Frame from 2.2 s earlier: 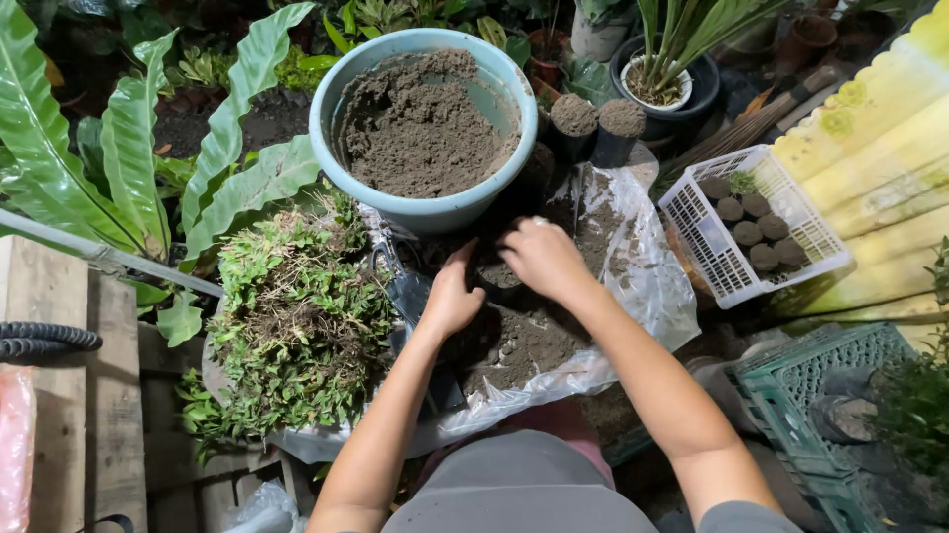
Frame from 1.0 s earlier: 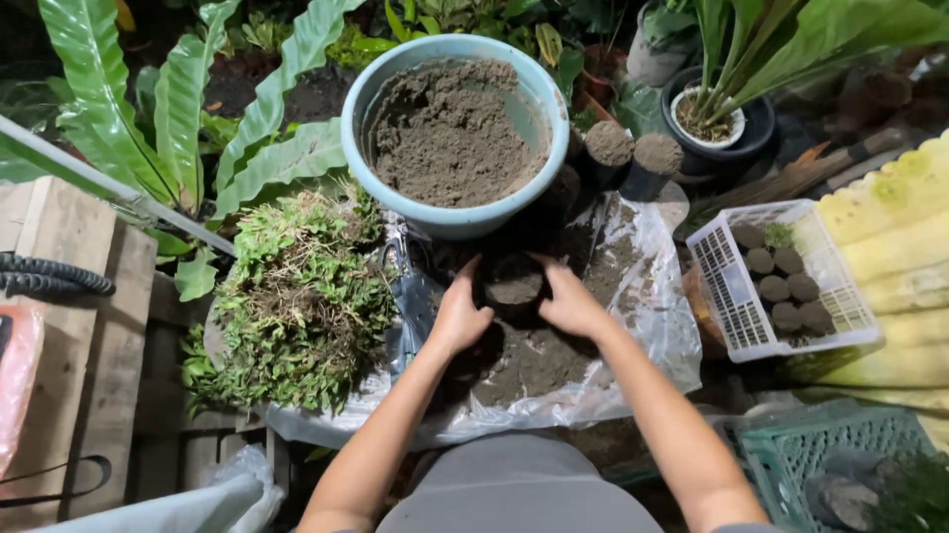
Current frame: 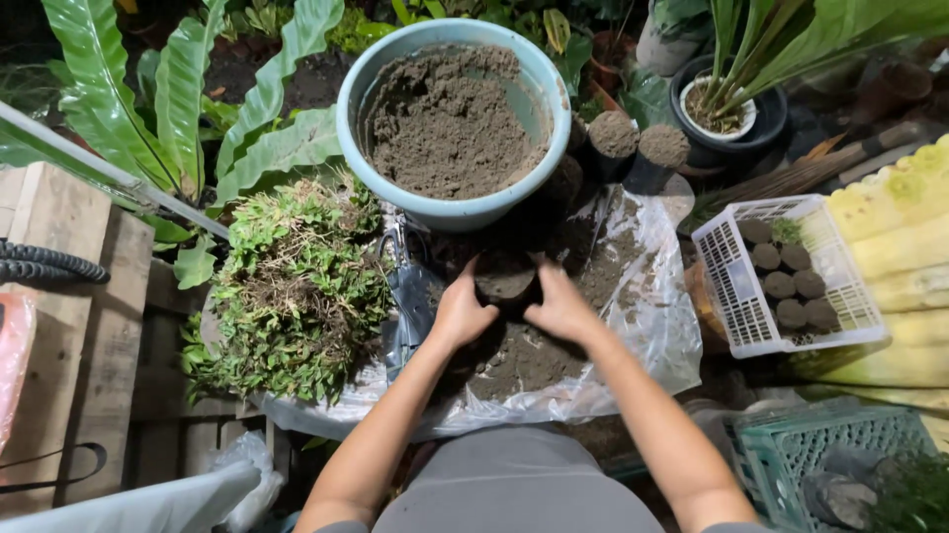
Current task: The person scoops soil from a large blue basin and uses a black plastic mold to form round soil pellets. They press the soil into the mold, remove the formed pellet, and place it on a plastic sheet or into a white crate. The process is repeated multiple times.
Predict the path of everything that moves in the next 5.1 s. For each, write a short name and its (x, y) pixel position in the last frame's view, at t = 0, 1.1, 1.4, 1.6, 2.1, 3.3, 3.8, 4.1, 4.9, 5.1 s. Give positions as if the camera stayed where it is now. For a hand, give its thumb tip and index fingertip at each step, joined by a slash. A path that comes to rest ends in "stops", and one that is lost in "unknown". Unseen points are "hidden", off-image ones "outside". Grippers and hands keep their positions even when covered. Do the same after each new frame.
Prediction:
left hand: (490, 306)/(476, 250) (504, 311)/(492, 246) (500, 322)/(491, 250) (494, 313)/(491, 246) (493, 309)/(490, 241) (396, 91)/(391, 78) (392, 97)/(386, 84) (390, 94)/(385, 78) (506, 275)/(498, 237) (526, 282)/(506, 226)
right hand: (524, 305)/(529, 251) (506, 304)/(517, 249) (517, 306)/(519, 262) (518, 302)/(528, 247) (522, 298)/(525, 250) (418, 177)/(412, 168) (418, 193)/(406, 185) (405, 150)/(407, 148) (544, 216)/(540, 214) (531, 234)/(523, 219)

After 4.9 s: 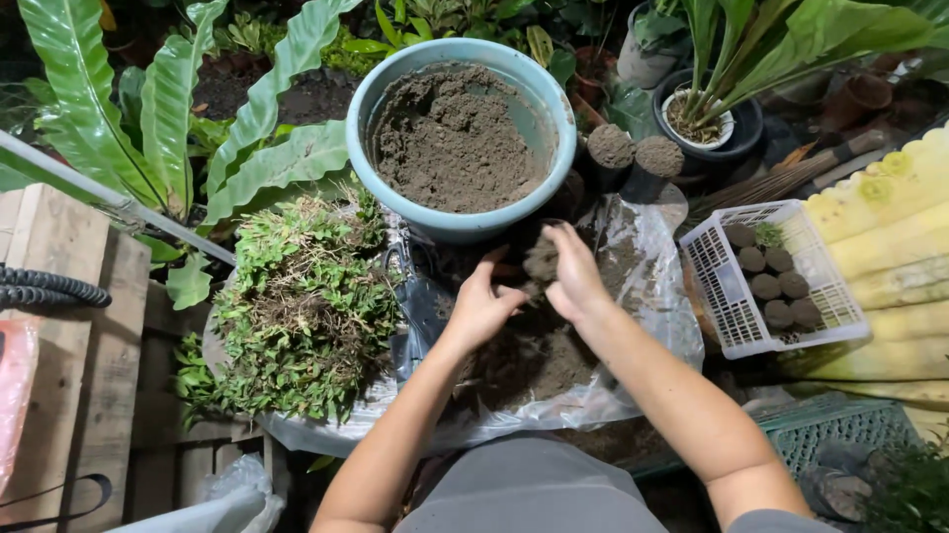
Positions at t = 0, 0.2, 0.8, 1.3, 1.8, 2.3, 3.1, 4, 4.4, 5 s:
black plastic seedling bag packed with soil: (519, 281) (523, 280) (526, 294) (528, 297) (522, 300) (515, 302) (521, 290) stops
left hand: (514, 289)/(504, 251) (536, 295)/(513, 240) (511, 282)/(513, 266) (489, 284)/(506, 264) (506, 293)/(496, 284) (480, 289)/(488, 274) (500, 281)/(514, 263) (414, 98)/(413, 94) (438, 146)/(441, 126) (517, 297)/(502, 264)
right hand: (550, 229)/(546, 227) (539, 248)/(531, 233) (535, 281)/(523, 262) (541, 276)/(525, 264) (523, 295)/(517, 274) (513, 284)/(500, 263) (562, 202)/(551, 191) (417, 200)/(415, 197) (443, 139)/(444, 145) (549, 230)/(548, 232)

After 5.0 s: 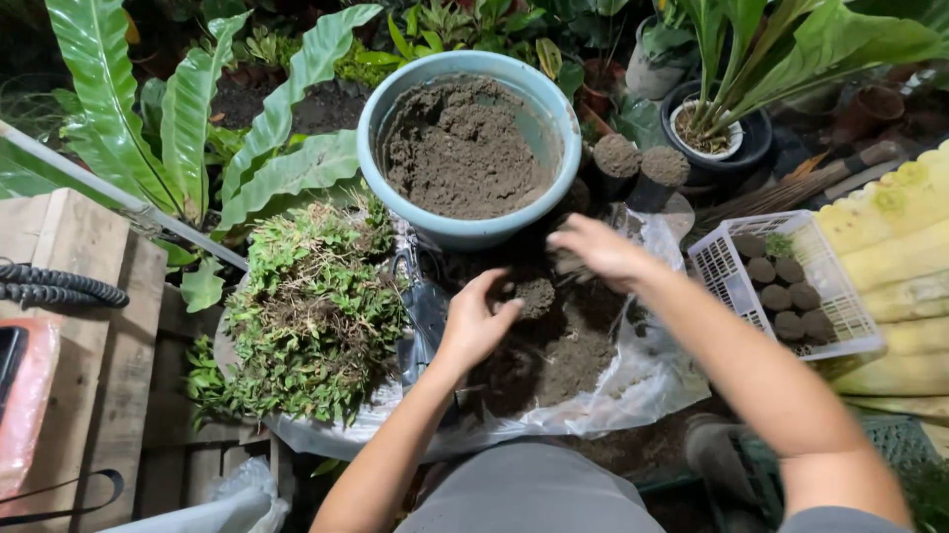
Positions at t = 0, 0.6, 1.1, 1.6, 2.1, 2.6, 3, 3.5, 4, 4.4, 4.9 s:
left hand: (520, 302)/(506, 271) (525, 293)/(511, 268) (508, 281)/(505, 269) (499, 288)/(512, 267) (501, 286)/(498, 283) (478, 308)/(490, 275) (516, 339)/(482, 284) (503, 327)/(495, 280) (502, 328)/(497, 278) (494, 334)/(491, 289) (504, 342)/(491, 289)
right hand: (553, 239)/(551, 241) (533, 281)/(526, 250) (534, 271)/(532, 263) (536, 268)/(524, 256) (521, 285)/(516, 274) (544, 281)/(512, 271) (552, 315)/(544, 291) (546, 326)/(550, 284) (532, 330)/(533, 275) (541, 330)/(530, 279) (531, 337)/(529, 283)

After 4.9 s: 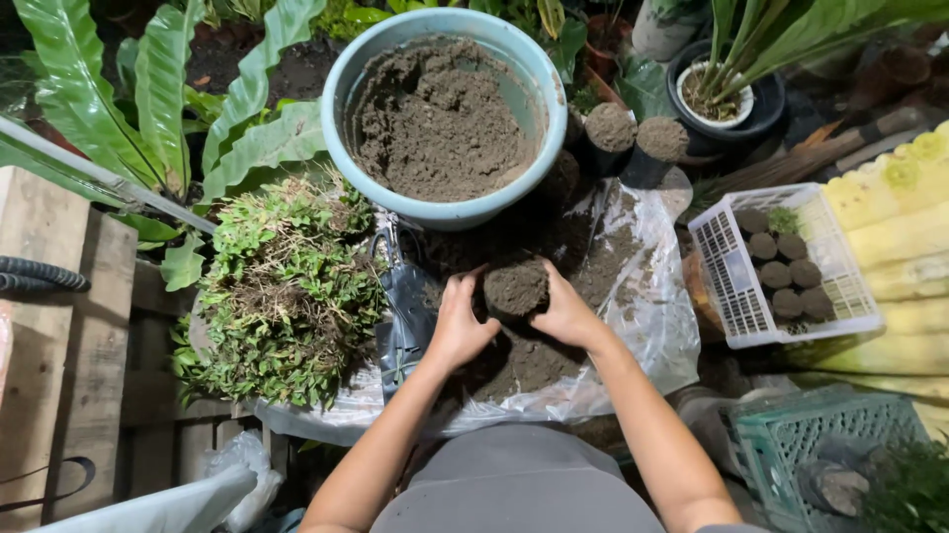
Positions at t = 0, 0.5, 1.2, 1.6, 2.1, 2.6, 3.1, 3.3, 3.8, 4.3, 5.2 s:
black plastic seedling bag packed with soil: (515, 290) (509, 288) (614, 199) (608, 172) (606, 178) (613, 176) (617, 178) (608, 174) stops
black plastic seedling bag: hidden hidden hidden hidden hidden hidden hidden hidden hidden (407, 280) (475, 284)
left hand: (493, 319)/(481, 265) (495, 316)/(483, 261) (530, 335)/(536, 276) (529, 339)/(536, 283) (530, 339)/(537, 284) (530, 339)/(537, 283) (531, 341)/(538, 285) (529, 342)/(537, 286) (527, 346)/(544, 302) (438, 308)/(445, 286) (444, 276)/(436, 259)
right hand: (521, 314)/(521, 258) (505, 324)/(527, 262) (578, 235)/(622, 191) (576, 203)/(626, 164) (576, 211)/(620, 167) (585, 214)/(634, 169) (591, 214)/(635, 174) (576, 209)/(628, 173) (573, 213)/(630, 176) (508, 285)/(511, 272) (512, 291)/(510, 283)

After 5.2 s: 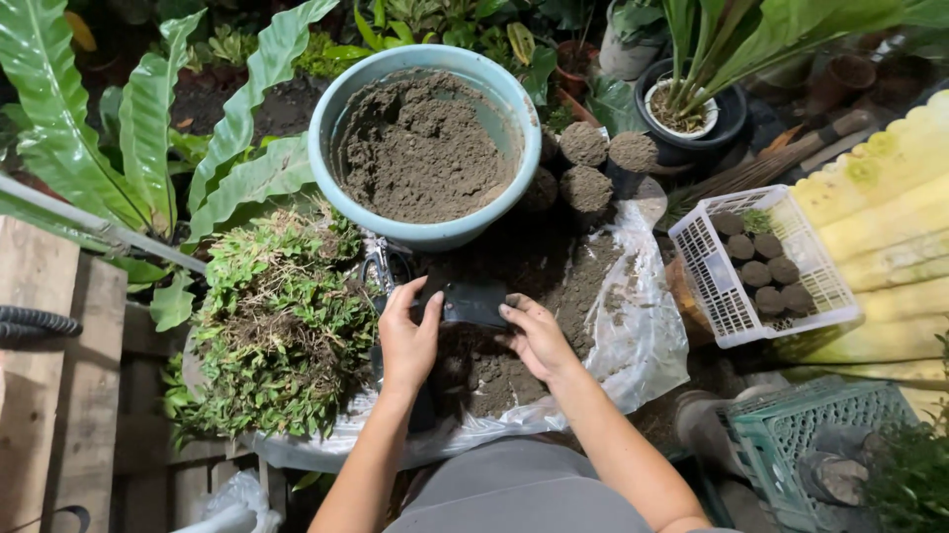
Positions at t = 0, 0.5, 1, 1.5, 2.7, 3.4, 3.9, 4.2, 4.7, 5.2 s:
black plastic seedling bag: (472, 303) (491, 309) (496, 300) (489, 307) (482, 308) (484, 303) (492, 310) (499, 291) (499, 298) (501, 301)
left hand: (441, 298)/(433, 281) (493, 319)/(489, 302) (460, 320)/(463, 296) (466, 320)/(478, 289) (451, 319)/(465, 295) (453, 318)/(468, 301) (462, 319)/(474, 302) (475, 300)/(482, 279) (499, 300)/(496, 273) (500, 306)/(501, 265)
right hand: (508, 308)/(505, 301) (511, 312)/(516, 298) (534, 295)/(542, 289) (509, 321)/(498, 303) (402, 197)/(421, 148) (424, 221)/(424, 175) (423, 122)/(422, 119) (569, 94)/(565, 88) (522, 269)/(516, 271) (517, 268)/(508, 278)

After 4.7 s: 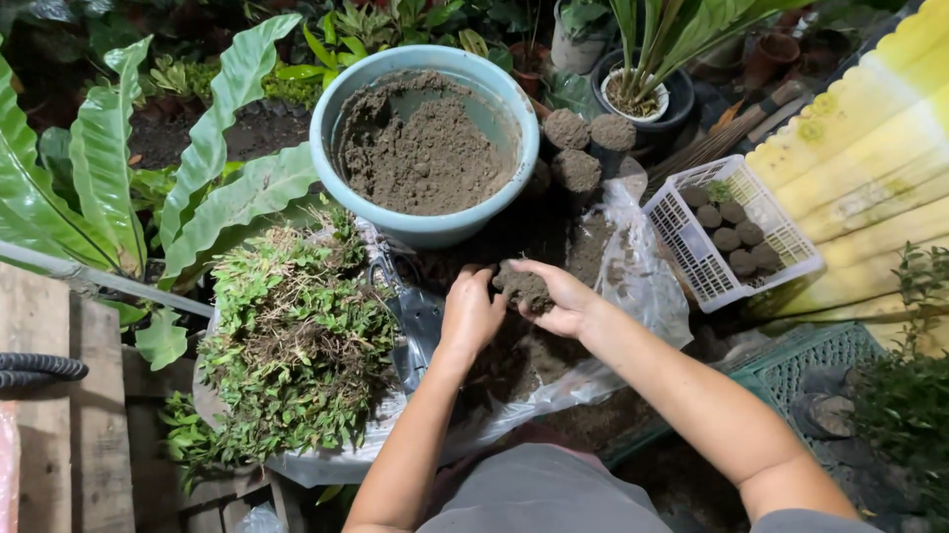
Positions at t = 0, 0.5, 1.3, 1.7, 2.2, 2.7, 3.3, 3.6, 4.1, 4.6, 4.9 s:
black plastic seedling bag: (500, 293) (503, 295) (502, 280) (503, 287) (453, 291) (444, 298) (507, 293) (498, 291) (485, 295) stops
left hand: (500, 295)/(492, 270) (503, 300)/(498, 261) (492, 291)/(491, 259) (467, 281)/(475, 266) (423, 292)/(423, 267) (416, 300)/(412, 274) (480, 294)/(480, 266) (472, 294)/(471, 274) (459, 303)/(469, 282) (465, 297)/(458, 278) (468, 297)/(464, 267)
right hand: (517, 262)/(512, 265) (509, 264)/(501, 274) (515, 261)/(506, 256) (542, 287)/(546, 265) (491, 286)/(495, 258) (470, 303)/(467, 283) (495, 376)/(483, 327) (494, 372)/(484, 340) (518, 280)/(510, 274) (500, 261)/(492, 239) (515, 295)/(493, 278)

